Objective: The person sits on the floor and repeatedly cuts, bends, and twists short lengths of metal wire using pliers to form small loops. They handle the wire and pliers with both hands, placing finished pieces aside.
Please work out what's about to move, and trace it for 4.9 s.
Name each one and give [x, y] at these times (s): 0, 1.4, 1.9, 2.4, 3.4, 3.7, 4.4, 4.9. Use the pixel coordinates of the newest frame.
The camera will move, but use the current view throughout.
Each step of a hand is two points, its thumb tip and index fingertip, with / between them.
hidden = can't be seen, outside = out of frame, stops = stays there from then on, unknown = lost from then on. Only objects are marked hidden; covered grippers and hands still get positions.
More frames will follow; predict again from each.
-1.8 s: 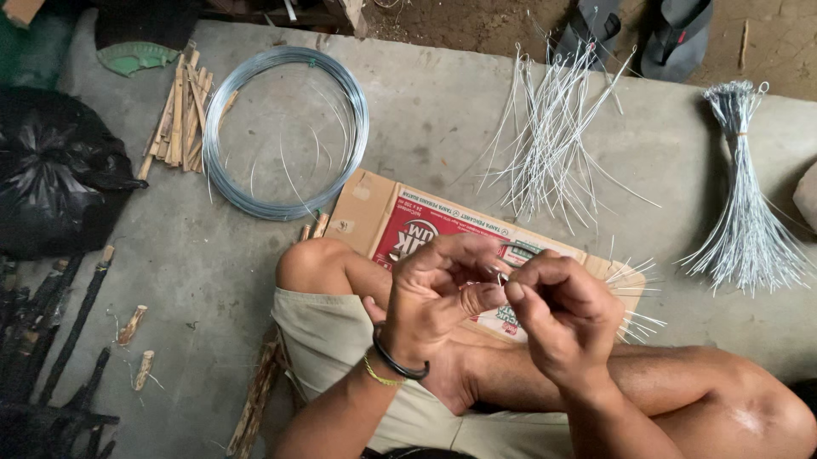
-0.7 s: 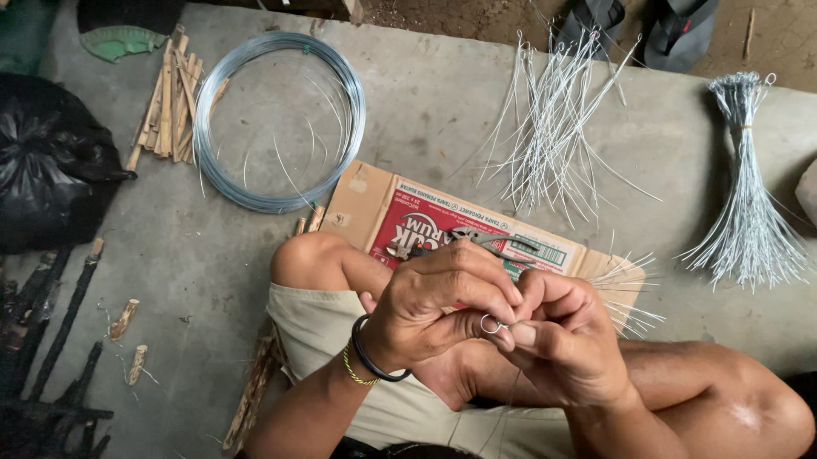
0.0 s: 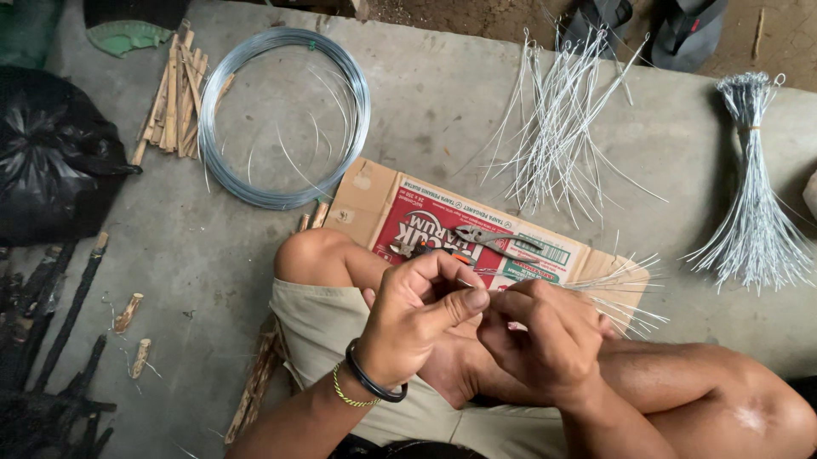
gray metal pliers: [497, 241] [497, 241] [497, 241] [497, 241] [497, 241] [478, 241] [492, 219] [458, 240]
thin wire with twisted loop: [489, 292] [485, 301] [480, 298] [484, 299] [460, 254] [433, 168] [486, 159] [471, 187]
left hand: [480, 297]/[475, 288] [480, 312]/[485, 271] [478, 307]/[464, 302] [484, 313]/[476, 292] [440, 277]/[438, 277] [390, 230]/[392, 239] [414, 237]/[410, 249] [429, 238]/[422, 249]
right hand: [494, 299]/[505, 299] [492, 306]/[498, 304] [492, 308]/[500, 306] [500, 294]/[506, 299] [474, 264]/[478, 246] [484, 226]/[496, 223] [486, 233]/[489, 232] [460, 258]/[457, 222]

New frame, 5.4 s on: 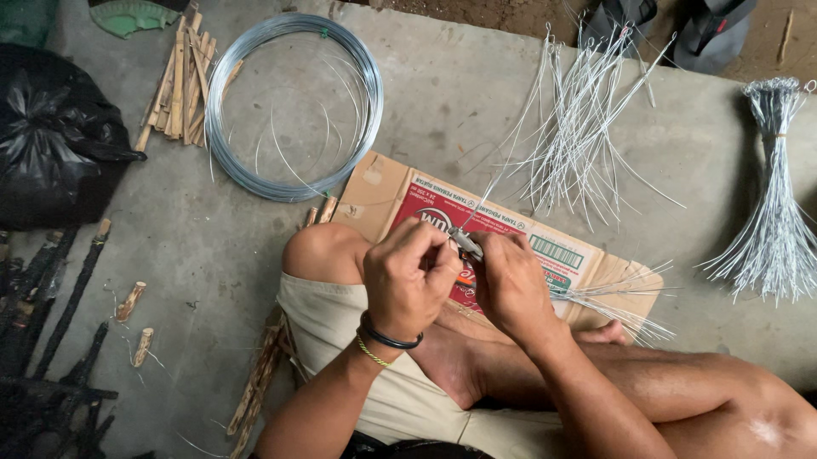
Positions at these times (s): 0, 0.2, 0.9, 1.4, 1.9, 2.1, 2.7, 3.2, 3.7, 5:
gray metal pliers: [470, 247] [474, 252] [488, 277] [495, 290] [493, 288] [487, 283] [479, 266] [485, 281] [490, 288] [475, 264]
thin wire with twisted loop: [485, 199] [490, 199] [534, 214] [569, 239] [577, 247] [548, 246] [500, 226] [580, 238] [591, 233] [497, 211]
left hand: [449, 241]/[439, 247] [457, 251]/[448, 252] [472, 287]/[476, 295] [481, 302]/[479, 307] [480, 300]/[475, 297] [474, 294]/[471, 287] [458, 267]/[477, 286] [468, 288]/[470, 303] [481, 302]/[478, 312] [463, 267]/[455, 274]
right hand: [481, 261]/[478, 243] [477, 263]/[477, 246] [459, 277]/[474, 247] [458, 286]/[473, 253] [458, 282]/[477, 266] [461, 280]/[471, 260] [470, 280]/[478, 268] [460, 284]/[469, 254] [453, 290]/[477, 261] [471, 279]/[473, 265]

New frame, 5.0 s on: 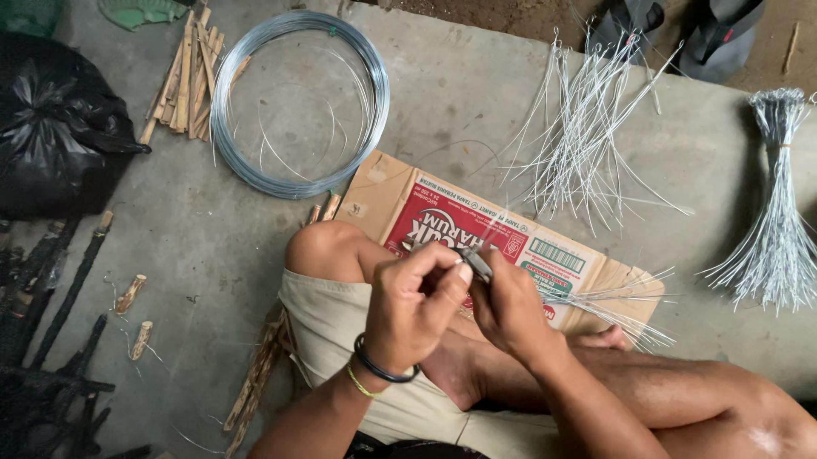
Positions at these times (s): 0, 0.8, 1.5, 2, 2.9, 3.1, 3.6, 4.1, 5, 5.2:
gray metal pliers: [479, 265] [517, 236] stops
orange and black wire cutters: [446, 254] [446, 254] [446, 254] [446, 254] [446, 254] [449, 265] [448, 258] [473, 235] [448, 251] [450, 253]
thin wire with twisted loop: [502, 213] [488, 275] [409, 258] [326, 275] [421, 295] [424, 285] [435, 243] [432, 218] [432, 231] [439, 224]
left hand: [467, 268]/[459, 274] [469, 290]/[463, 297] [349, 201]/[352, 207] [155, 248]/[177, 255] [417, 297]/[416, 304] [419, 288]/[420, 294] [413, 262]/[426, 258] [405, 239]/[417, 228] [408, 241]/[421, 228] [409, 245]/[421, 231]
right hand: [474, 280]/[477, 267] [505, 287]/[522, 243] [464, 304]/[443, 276] [445, 294]/[433, 282] [440, 300]/[433, 289] [445, 283]/[443, 257] [448, 285]/[458, 247] [463, 255]/[464, 238] [435, 267]/[444, 237] [435, 272]/[441, 246]

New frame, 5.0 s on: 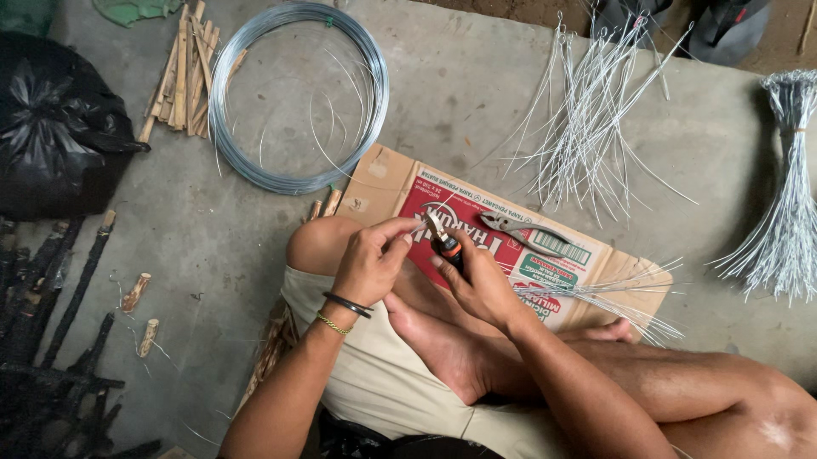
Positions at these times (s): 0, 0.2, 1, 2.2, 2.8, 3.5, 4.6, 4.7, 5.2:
thin wire with twisted loop: [430, 226] [438, 219] [444, 250] hidden hidden hidden hidden hidden hidden
thin folded wire length: hidden hidden hidden hidden hidden [333, 244] [542, 262] stops
left hand: [407, 236]/[419, 223] [407, 240]/[420, 227] [428, 258]/[431, 253] [421, 236]/[425, 222] [414, 229]/[419, 229] [233, 239]/[234, 225] [527, 280]/[531, 240] [528, 279]/[533, 243] [529, 276]/[524, 260]
right hand: [434, 263]/[443, 232] [434, 267]/[440, 241] [443, 249]/[452, 224] [593, 190]/[614, 177] [503, 251]/[506, 244] [423, 210]/[420, 191] [568, 275]/[576, 267] [573, 277]/[573, 264] [569, 272]/[566, 266]

